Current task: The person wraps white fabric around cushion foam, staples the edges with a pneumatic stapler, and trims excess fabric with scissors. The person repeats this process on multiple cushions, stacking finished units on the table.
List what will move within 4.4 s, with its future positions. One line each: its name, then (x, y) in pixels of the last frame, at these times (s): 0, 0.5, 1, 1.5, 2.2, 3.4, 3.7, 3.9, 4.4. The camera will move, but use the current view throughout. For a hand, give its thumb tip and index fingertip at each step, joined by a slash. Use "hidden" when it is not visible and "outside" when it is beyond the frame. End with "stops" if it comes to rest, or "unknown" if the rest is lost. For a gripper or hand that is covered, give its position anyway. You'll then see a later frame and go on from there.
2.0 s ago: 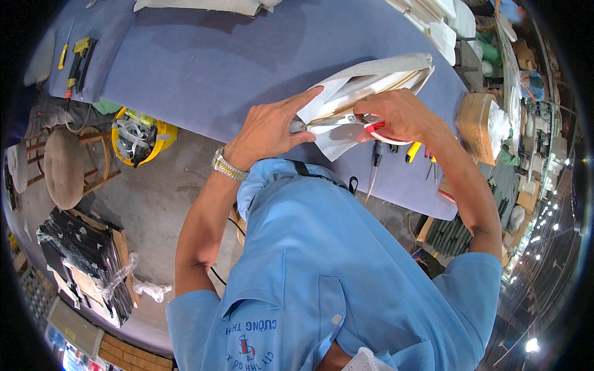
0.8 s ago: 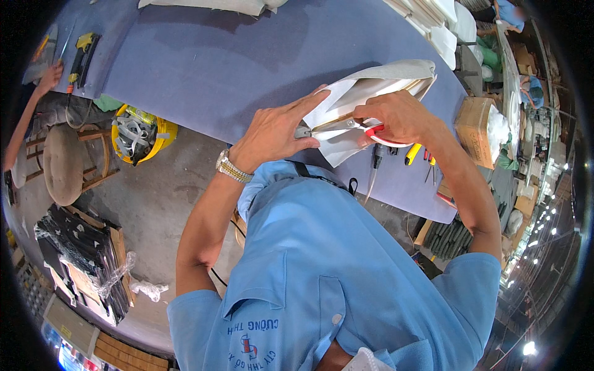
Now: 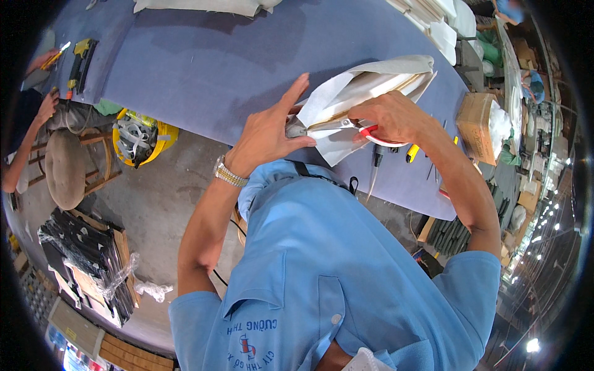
red-and-white handled scissors: (360, 129) (358, 128) (373, 128) (315, 118) (312, 101) (399, 155) stops
left hand: (315, 145)/(306, 83) (311, 144)/(298, 121) (312, 145)/(305, 112) (307, 145)/(294, 126) (310, 139)/(299, 115) (310, 150)/(328, 110) (309, 147)/(319, 109) (303, 137)/(313, 103) (289, 127)/(297, 102)
right hand: (359, 138)/(355, 121) (355, 144)/(354, 121) (367, 144)/(367, 119) (323, 118)/(305, 99) (316, 105)/(310, 91) (373, 123)/(366, 137) (337, 121)/(340, 150) (327, 121)/(328, 139) (306, 119)/(305, 112)

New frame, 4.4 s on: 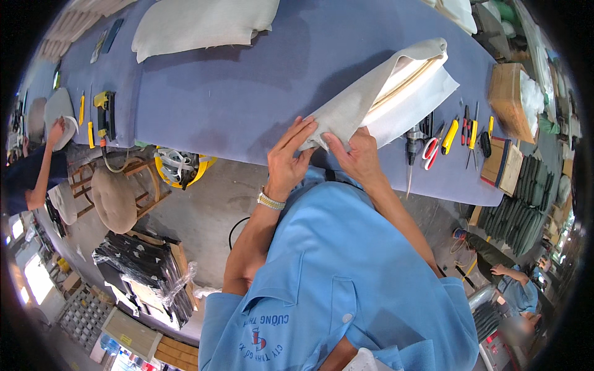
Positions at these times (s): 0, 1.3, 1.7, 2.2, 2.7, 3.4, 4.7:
cushion with loose light gray fabric cover: (381, 99) (373, 102) (373, 102) (372, 115) (372, 119) (374, 125) (387, 96)
left hand: (314, 146)/(315, 122) (323, 160)/(311, 125) (323, 161)/(321, 138) (333, 164)/(308, 130) (337, 168)/(301, 132) (344, 174)/(307, 132) (355, 149)/(353, 92)
right hand: (326, 138)/(325, 130) (337, 147)/(336, 143) (336, 152)/(336, 145) (350, 165)/(350, 157) (355, 172)/(353, 161) (356, 173)/(358, 165) (351, 151)/(350, 139)

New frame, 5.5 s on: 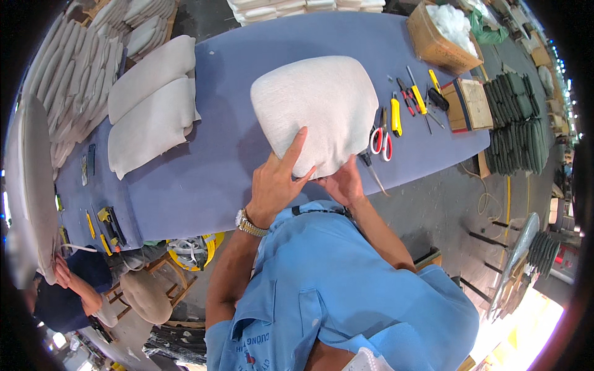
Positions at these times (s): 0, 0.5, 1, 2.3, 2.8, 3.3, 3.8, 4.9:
cushion with loose light gray fabric cover: (316, 113) (314, 75) hidden hidden hidden (243, 11) (260, 59) (282, 163)
left hand: (313, 172)/(302, 130) (308, 148)/(294, 95) unknown
right hand: (348, 155)/(322, 144) (338, 102)/(317, 91) unknown

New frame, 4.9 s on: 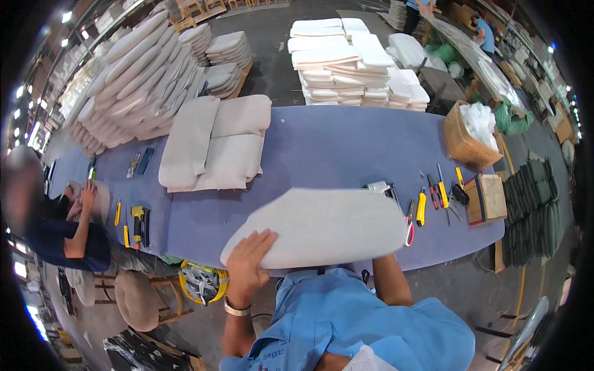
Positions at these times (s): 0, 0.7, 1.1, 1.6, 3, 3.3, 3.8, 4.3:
cushion with loose light gray fabric cover: (320, 227) (305, 249) (307, 247) (308, 256) (313, 249) (304, 248) (285, 232) (285, 227)
left hand: (269, 263)/(275, 232) (284, 228)/(274, 219) (290, 227)/(283, 219) (292, 221)/(288, 225) (289, 217)/(283, 221) (238, 235)/(235, 228) (224, 240)/(243, 238) (250, 238)/(244, 233)
right hand: (366, 216)/(365, 205) (304, 217)/(310, 212) (307, 219)/(308, 212) (296, 224)/(305, 224) (313, 212)/(328, 215) (315, 211)/(331, 210) (263, 228)/(257, 217) (251, 242)/(258, 225)

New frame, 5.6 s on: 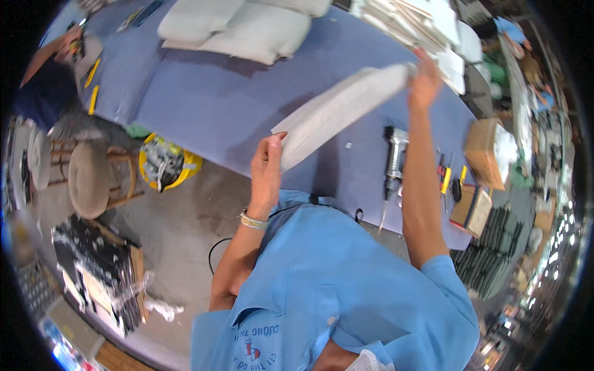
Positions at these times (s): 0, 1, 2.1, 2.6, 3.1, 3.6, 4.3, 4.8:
cushion with loose light gray fabric cover: (342, 111) (371, 101) (368, 101) (338, 99) (359, 121) (319, 107) (318, 108) (323, 101)
left hand: (273, 137)/(283, 131) (371, 114)/(359, 97) (350, 120)/(347, 109) (301, 124)/(303, 119) (275, 138)/(294, 140) (236, 144)/(258, 143) (231, 148)/(255, 146) (232, 152)/(247, 144)
right hand: (416, 64)/(411, 56) (382, 92)/(370, 90) (372, 143)/(371, 133) (375, 150)/(366, 144) (377, 134)/(377, 125) (307, 161)/(309, 157) (311, 166)/(311, 162) (266, 157)/(272, 139)

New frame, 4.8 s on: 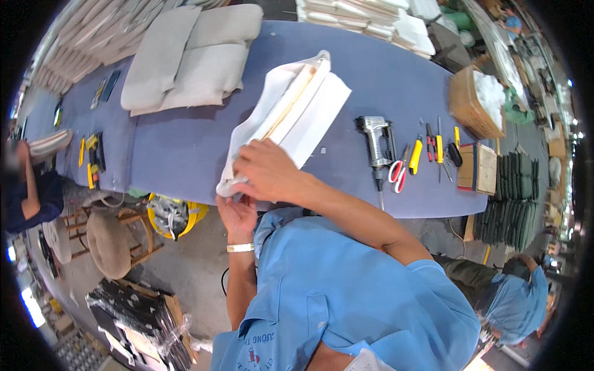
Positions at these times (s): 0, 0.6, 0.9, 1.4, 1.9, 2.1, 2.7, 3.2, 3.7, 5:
cushion with loose light gray fabric cover: (284, 119) (299, 136) (298, 126) (290, 88) (244, 133) (255, 151) (292, 189) (274, 182) (270, 189) (266, 196)
left hand: (218, 189)/(231, 178) (227, 188)/(237, 180) (228, 140)/(221, 127) (316, 123)/(265, 77) (244, 150)/(210, 106) (246, 173)/(232, 114) (278, 209)/(275, 163) (334, 171)/(339, 151) (339, 141)/(343, 138) (333, 192)/(335, 161)
right hand: (240, 189)/(241, 172) (243, 206)/(246, 192) (260, 148)/(268, 144) (301, 41)/(305, 70) (246, 37)/(243, 66) (299, 57)/(295, 80) (323, 153)/(318, 165) (330, 164)/(324, 164) (331, 157)/(328, 170) (371, 161)/(383, 147)

